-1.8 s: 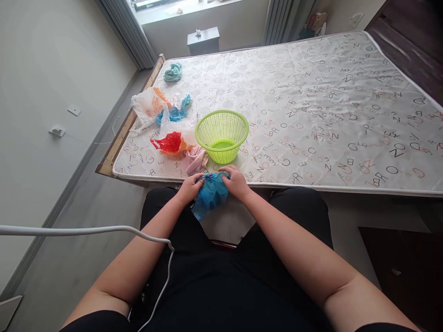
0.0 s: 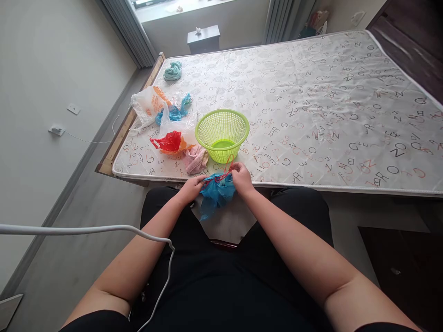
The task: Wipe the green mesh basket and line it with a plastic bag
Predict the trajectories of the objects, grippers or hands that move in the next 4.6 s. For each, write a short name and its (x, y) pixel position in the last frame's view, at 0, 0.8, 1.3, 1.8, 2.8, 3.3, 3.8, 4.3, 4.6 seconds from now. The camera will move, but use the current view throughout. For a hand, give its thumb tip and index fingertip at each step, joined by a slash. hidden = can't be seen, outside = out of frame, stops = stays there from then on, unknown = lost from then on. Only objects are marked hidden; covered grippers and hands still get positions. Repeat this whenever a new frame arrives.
blue plastic bag with red drawstring: (217, 193) (217, 193) (213, 194) (209, 193) (205, 193) (207, 193) (205, 194) (207, 198) (212, 198)
left hand: (207, 182)/(212, 179) (206, 181)/(210, 180) (203, 180)/(207, 179) (198, 177)/(203, 176) (196, 174)/(197, 179) (195, 170)/(201, 172) (193, 168)/(199, 168) (205, 174)/(212, 170) (205, 174)/(212, 176)
right hand: (232, 170)/(231, 168) (238, 167)/(241, 163) (246, 164)/(249, 161) (215, 179)/(219, 183) (234, 162)/(234, 165) (222, 168)/(229, 162) (215, 177)/(218, 165) (215, 183)/(214, 180) (223, 173)/(222, 173)

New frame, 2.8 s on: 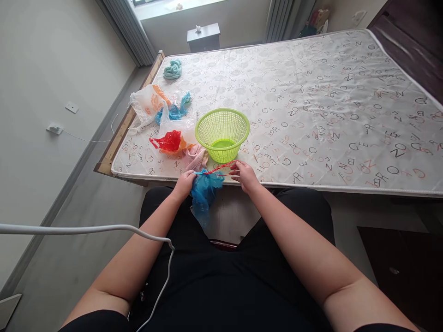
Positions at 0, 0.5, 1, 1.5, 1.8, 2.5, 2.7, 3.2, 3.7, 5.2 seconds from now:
blue plastic bag with red drawstring: (205, 193) (206, 192) (205, 194) (207, 198) (212, 198) (213, 200) (209, 199) (210, 200) (213, 199) (219, 193)
left hand: (196, 174)/(197, 179) (195, 170)/(201, 172) (192, 167)/(199, 168) (205, 173)/(212, 170) (204, 174)/(212, 176) (214, 182)/(211, 184) (214, 180)/(212, 182) (215, 179)/(213, 181) (215, 182)/(213, 183) (203, 171)/(203, 176)
right hand: (235, 162)/(234, 165) (222, 167)/(229, 161) (215, 177)/(218, 165) (215, 182)/(214, 180) (223, 173)/(222, 173) (224, 173)/(220, 172) (218, 177)/(216, 176) (215, 182)/(214, 181) (226, 169)/(225, 171) (240, 162)/(244, 152)

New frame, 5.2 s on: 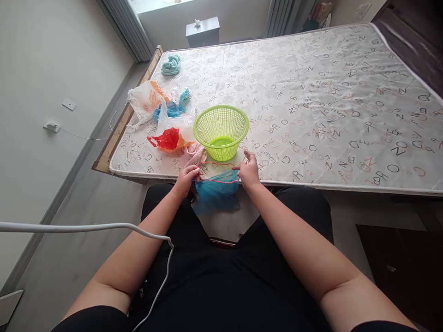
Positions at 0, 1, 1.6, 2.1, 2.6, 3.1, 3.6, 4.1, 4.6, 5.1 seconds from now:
blue plastic bag with red drawstring: (217, 192) (214, 195) (213, 204) (218, 207) (217, 210) (218, 208) (219, 207) (220, 203) (216, 202) (211, 198)
left hand: (201, 169)/(201, 175) (212, 181)/(213, 180) (213, 189)/(216, 172) (212, 184)/(212, 171) (215, 186)/(213, 175) (211, 178)/(208, 175) (215, 184)/(216, 179) (216, 185)/(220, 178) (213, 180)/(209, 186) (210, 174)/(202, 182)
right hand: (238, 160)/(243, 150) (225, 170)/(221, 161) (214, 171)/(208, 181) (213, 176)/(211, 178) (209, 178)/(204, 179) (213, 173)/(211, 164) (209, 178)/(205, 175) (209, 179)/(205, 179) (210, 176)/(209, 177) (214, 171)/(213, 176)

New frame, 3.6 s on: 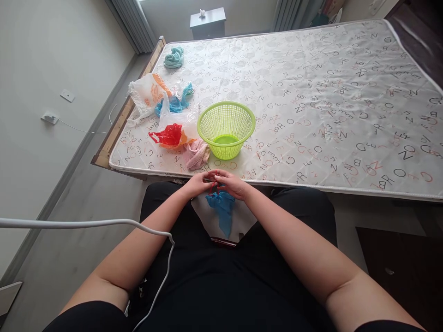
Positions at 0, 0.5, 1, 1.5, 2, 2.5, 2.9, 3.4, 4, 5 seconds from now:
blue plastic bag with red drawstring: (221, 207) (223, 204) (219, 202) (214, 198) (215, 199) (217, 201) (217, 201) (217, 199) (218, 200) (217, 194)
left hand: (219, 183)/(219, 178) (220, 184)/(224, 177) (217, 179)/(212, 185) (214, 173)/(205, 181) (216, 175)/(213, 180) (216, 176)/(218, 181) (217, 178)/(216, 182) (215, 178)/(214, 182) (210, 173)/(211, 178) (188, 162)/(185, 161)
right hand: (213, 177)/(208, 174) (213, 178)/(208, 179) (214, 175)/(212, 176) (218, 170)/(216, 175) (217, 173)/(215, 172) (216, 173)/(215, 167) (217, 173)/(218, 166) (221, 170)/(222, 165) (227, 177)/(224, 167) (232, 179)/(233, 180)

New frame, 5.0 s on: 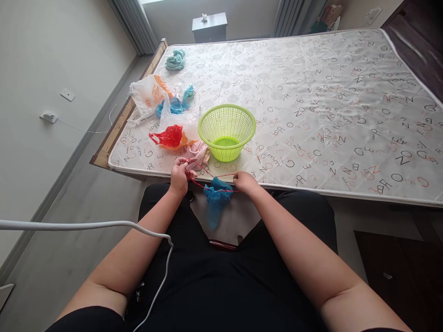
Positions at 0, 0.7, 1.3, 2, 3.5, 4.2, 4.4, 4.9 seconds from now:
blue plastic bag with red drawstring: (217, 196) (226, 202) (230, 199) (217, 215) (218, 190) (215, 180) (224, 184) (225, 183)
black plastic bag: hidden hidden hidden hidden (197, 182) (157, 156) (150, 151) (169, 160)
left hand: (189, 163)/(185, 162) (215, 201)/(217, 204) (222, 201)/(228, 201) (215, 199)/(222, 188) (212, 184)/(210, 175) unknown
right hand: (232, 181)/(233, 182) (225, 188)/(226, 183) (226, 177)/(223, 177) (192, 191)/(192, 187) (244, 168)/(244, 167) (252, 171)/(255, 170) (253, 171)/(254, 170) (245, 171)/(246, 168)

